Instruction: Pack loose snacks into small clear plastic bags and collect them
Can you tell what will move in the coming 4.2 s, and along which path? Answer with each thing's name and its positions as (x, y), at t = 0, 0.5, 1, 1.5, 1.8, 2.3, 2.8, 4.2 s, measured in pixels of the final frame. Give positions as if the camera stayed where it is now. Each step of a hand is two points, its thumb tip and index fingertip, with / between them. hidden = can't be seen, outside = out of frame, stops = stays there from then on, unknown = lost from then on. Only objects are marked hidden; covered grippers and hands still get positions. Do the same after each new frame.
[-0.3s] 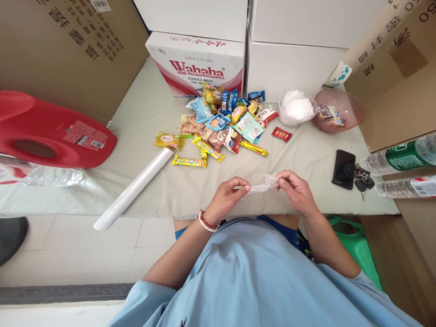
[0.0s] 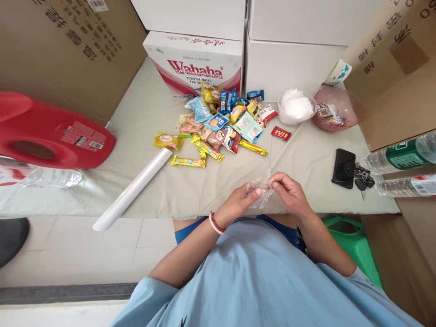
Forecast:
clear plastic wrap sheet: (262, 193) (252, 185) (234, 175) (243, 182) (244, 181) (236, 179) (233, 182) (244, 185)
left hand: (262, 188)/(263, 192) (234, 172)/(232, 177) (210, 167)/(212, 173) (226, 175)/(222, 179) (220, 171)/(217, 178) (216, 164)/(216, 175) (204, 162)/(205, 173) (233, 195)/(230, 199)
right hand: (273, 184)/(269, 186) (287, 170)/(280, 167) (258, 181)/(259, 185) (277, 169)/(277, 172) (275, 169)/(276, 171) (253, 181)/(253, 176) (272, 175)/(273, 177) (273, 185)/(271, 187)

